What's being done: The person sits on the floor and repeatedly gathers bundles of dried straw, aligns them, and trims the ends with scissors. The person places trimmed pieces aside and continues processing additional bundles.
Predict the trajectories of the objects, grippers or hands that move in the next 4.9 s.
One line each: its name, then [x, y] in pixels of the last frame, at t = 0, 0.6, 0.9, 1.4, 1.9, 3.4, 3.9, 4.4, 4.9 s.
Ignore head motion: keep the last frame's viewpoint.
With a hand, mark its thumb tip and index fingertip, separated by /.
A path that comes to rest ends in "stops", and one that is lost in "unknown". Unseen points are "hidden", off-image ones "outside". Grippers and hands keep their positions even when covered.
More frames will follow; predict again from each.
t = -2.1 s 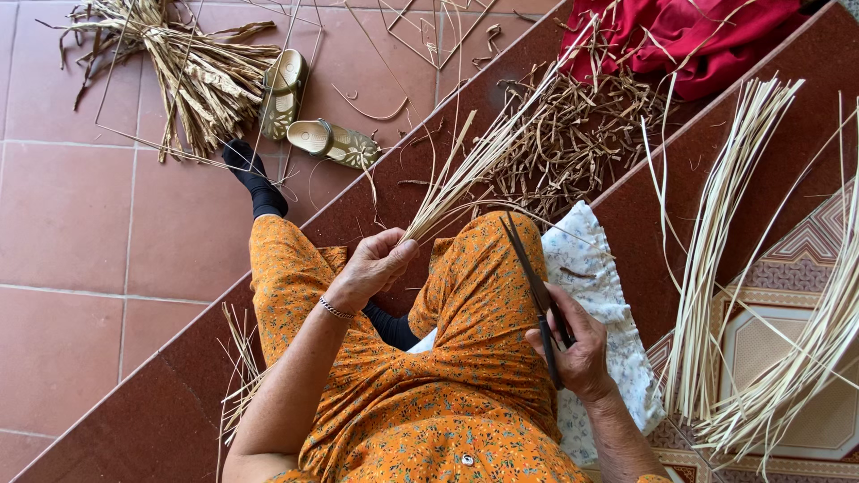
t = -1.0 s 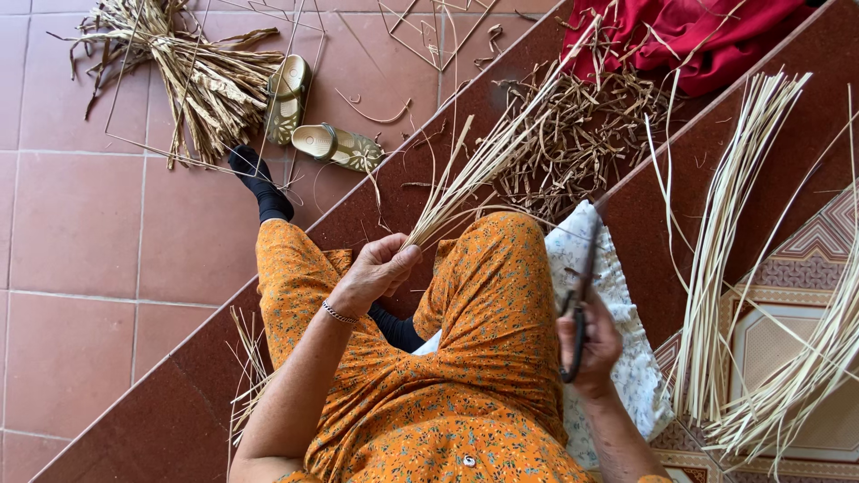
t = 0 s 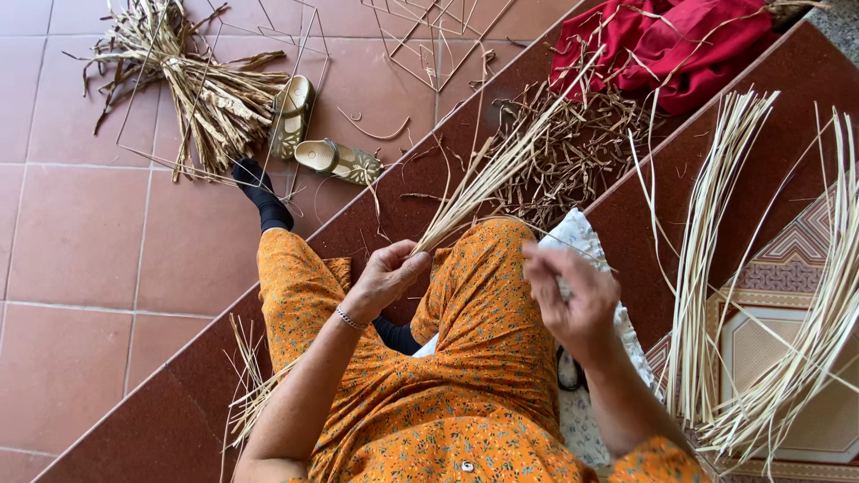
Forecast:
bundle of pale straw strips: [432, 237] [439, 247] [438, 246] [439, 249] [443, 251] [439, 249] [437, 249] [436, 248] [401, 229]
single pale straw strip: hidden hidden hidden hidden hidden [701, 104] [727, 112] [651, 137] [846, 214]
left hand: [423, 259]/[430, 263] [429, 269]/[437, 269] [427, 267]/[434, 271] [427, 269]/[434, 274] [430, 272]/[434, 277] [426, 272]/[429, 275] [422, 270]/[427, 273] [421, 271]/[426, 272] [391, 250]/[391, 255]
right hand: [539, 266]/[531, 256] [495, 171]/[500, 165] [508, 169]/[512, 168] [581, 123]/[585, 130] [751, 68]/[725, 58] [751, 72]/[737, 71] [840, 83]/[807, 58] [609, 137]/[589, 137] [855, 205]/[844, 202]

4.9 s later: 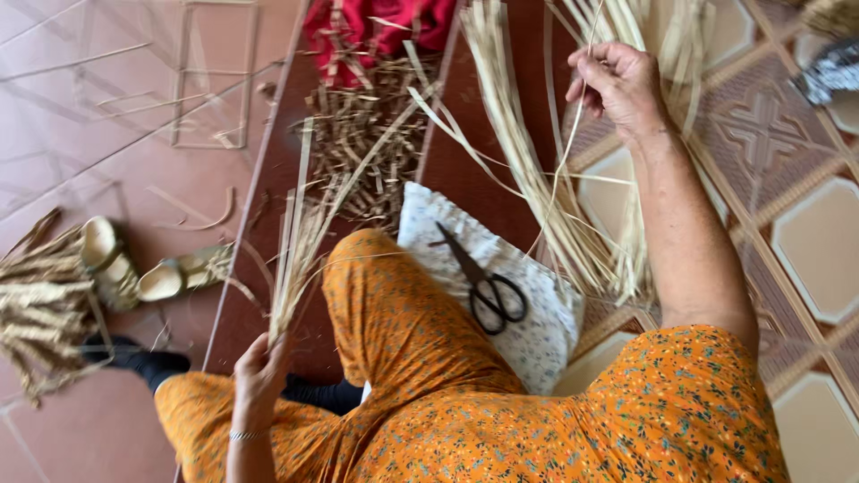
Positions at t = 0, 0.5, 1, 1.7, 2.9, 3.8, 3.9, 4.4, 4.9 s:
bundle of pale straw strips: [282, 315] [245, 294] [246, 302] [253, 307] [240, 307] [155, 229] [179, 226] [169, 264] [148, 305]
single pale straw strip: [588, 67] [705, 172] [684, 152] [694, 117] hidden hidden hidden hidden hidden
left hand: [285, 340]/[291, 344] [253, 321]/[258, 326] [256, 317]/[260, 323] [264, 328]/[268, 333] [246, 339]/[266, 346] [144, 269]/[115, 263] [170, 271]/[149, 274] [199, 284]/[198, 278] [186, 313]/[208, 301]
right hand: [583, 61]/[576, 62] [710, 162]/[707, 156] [680, 161]/[678, 152] [653, 164]/[657, 155] [370, 251]/[370, 212] [200, 345]/[170, 309] [210, 335]/[188, 305] [258, 311]/[257, 306] [274, 354]/[249, 337]

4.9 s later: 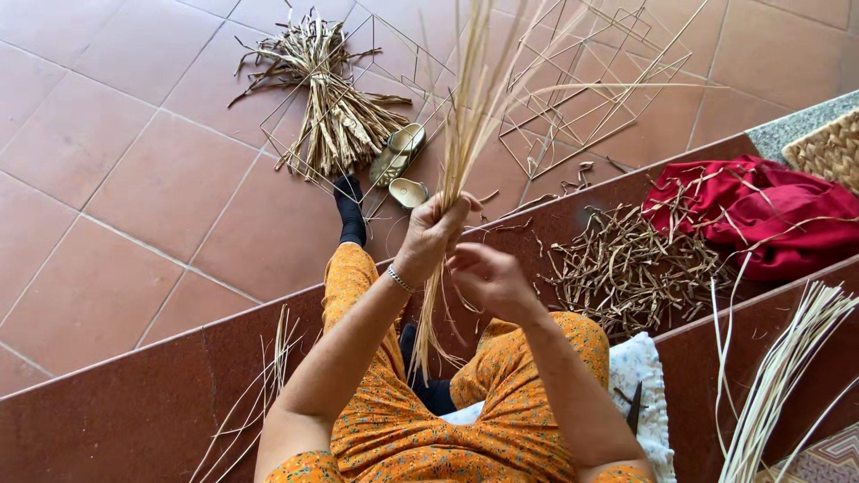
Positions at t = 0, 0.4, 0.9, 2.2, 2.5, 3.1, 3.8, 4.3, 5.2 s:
bundle of pale straw strips: [455, 174] [502, 166] [530, 157] [462, 271] [466, 276] [456, 279] [468, 285] [470, 283] [489, 268]
left hand: [465, 202]/[477, 209] [489, 191]/[519, 208] [505, 188]/[505, 203] [443, 292]/[466, 308] [447, 299]/[459, 304] [437, 292]/[450, 301] [453, 304]/[468, 288] [444, 298]/[467, 284] [451, 303]/[467, 305]
right hand: [453, 278]/[449, 251] [561, 205]/[576, 180] [602, 204]/[629, 166] [553, 269]/[559, 258] [499, 293]/[500, 271] [474, 297]/[479, 273] [468, 266]/[472, 256] [478, 274]/[479, 274] [445, 288]/[440, 284]

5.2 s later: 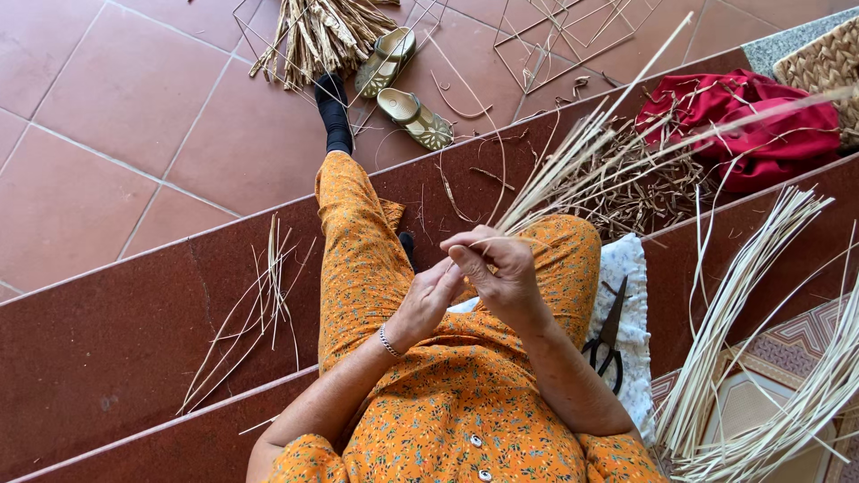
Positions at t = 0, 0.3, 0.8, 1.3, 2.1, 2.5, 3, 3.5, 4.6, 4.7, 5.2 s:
bundle of pale straw strips: [502, 231] [465, 233] [462, 227] [458, 226] [451, 226] [456, 243] [460, 236] [446, 234] [448, 231] [446, 225] [397, 213]
single pale straw strip: hidden [518, 259] [535, 261] [527, 266] [513, 283] [513, 250] [519, 246] [533, 252] [510, 249] [522, 244] [727, 292]
left hand: [458, 267]/[474, 268] [438, 252]/[459, 255] [445, 254]/[453, 264] [442, 251]/[450, 251] [438, 254]/[436, 251] [440, 266]/[439, 268] [438, 262]/[444, 267] [428, 255]/[437, 263] [433, 259]/[435, 266] [429, 256]/[430, 262] [389, 238]/[393, 241]
right hand: [455, 254]/[450, 248] [496, 263]/[478, 262] [519, 258]/[494, 260] [513, 261]/[514, 259] [547, 248]/[514, 256] [494, 234]/[500, 220] [500, 240]/[494, 230] [520, 245]/[521, 233] [489, 239]/[492, 229] [520, 237]/[502, 235] outside/[858, 257]

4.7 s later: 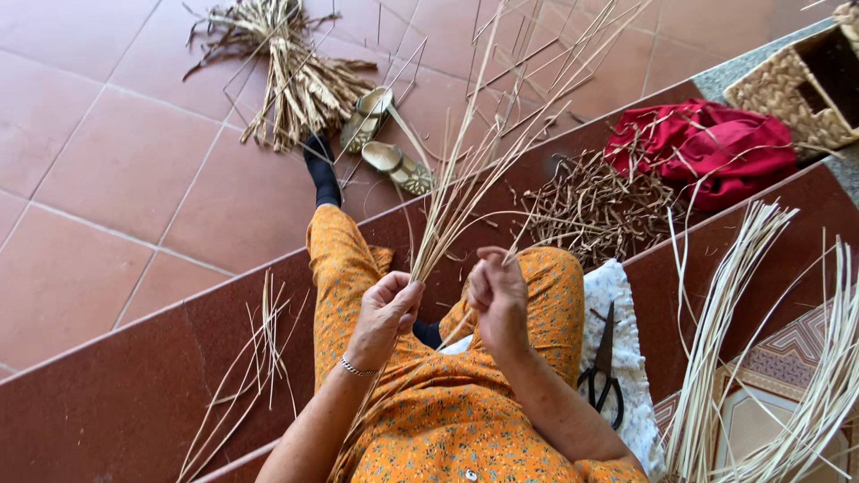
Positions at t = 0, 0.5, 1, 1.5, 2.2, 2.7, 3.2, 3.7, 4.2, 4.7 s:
bundle of pale straw strips: [428, 255] [382, 249] [396, 237] [405, 243] [413, 245] [437, 269] [433, 270] [437, 271] [430, 271] [418, 266]
single pale straw strip: [502, 266] [700, 291] [843, 370] [811, 337] hidden hidden hidden hidden hidden hidden
single pale straw strip: hidden hidden hidden hidden hidden hidden [509, 221] [633, 217] [637, 228] [766, 370]
left hand: [415, 286]/[418, 292] [377, 273]/[381, 276] [386, 264]/[389, 269] [393, 269]/[394, 273] [398, 271]/[401, 277] [420, 292]/[418, 296] [416, 296]/[415, 300] [425, 291]/[422, 298] [414, 294]/[417, 299] [403, 288]/[403, 289]
right hand: [496, 258]/[480, 258] [841, 256]/[805, 244] outside [852, 447]/[845, 426] [709, 451]/[684, 414] [580, 299]/[564, 294] [515, 221]/[509, 224] [617, 199]/[607, 185] [611, 234]/[612, 218] [753, 363]/[748, 362]

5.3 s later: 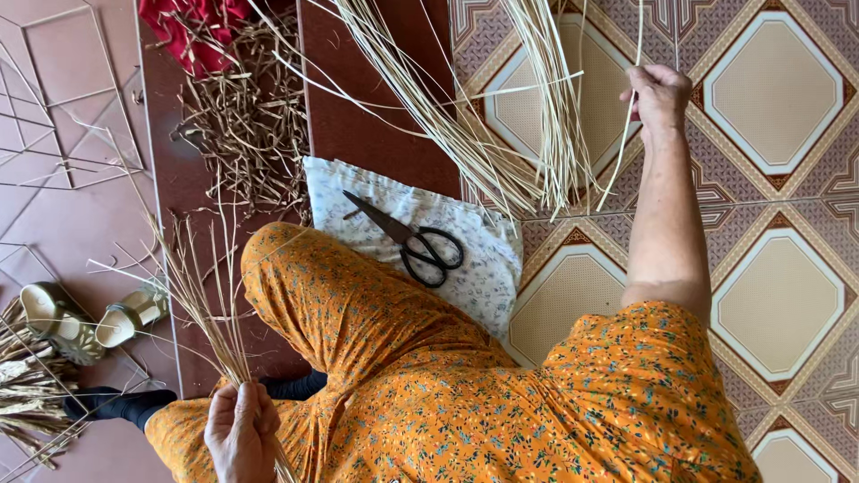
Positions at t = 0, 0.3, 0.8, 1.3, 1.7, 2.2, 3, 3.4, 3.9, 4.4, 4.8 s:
bundle of pale straw strips: [232, 360] [230, 359] [235, 361] [237, 363] [244, 361] [228, 356] [217, 349] [182, 344] [164, 342] [195, 288] [257, 226]
single pale straw strip: [635, 83] [608, 75] [579, 81] hidden hidden hidden hidden hidden hidden hidden hidden
left hand: [244, 388]/[251, 386] [244, 388]/[251, 386] [247, 384]/[255, 383] [247, 389]/[259, 382] [256, 391]/[267, 382] [247, 396]/[262, 385] [266, 464]/[274, 429] [272, 463]/[279, 454] [216, 440]/[212, 419] outside outside
right hand: [633, 69]/[632, 69] [605, 80]/[603, 72] [613, 33]/[617, 34] [308, 276]/[306, 276] [260, 361]/[246, 343] [218, 373]/[234, 385] [172, 277]/[188, 281] [135, 283]/[143, 288] [103, 290]/[116, 296] [140, 223]/[159, 233] [217, 134]/[236, 147]

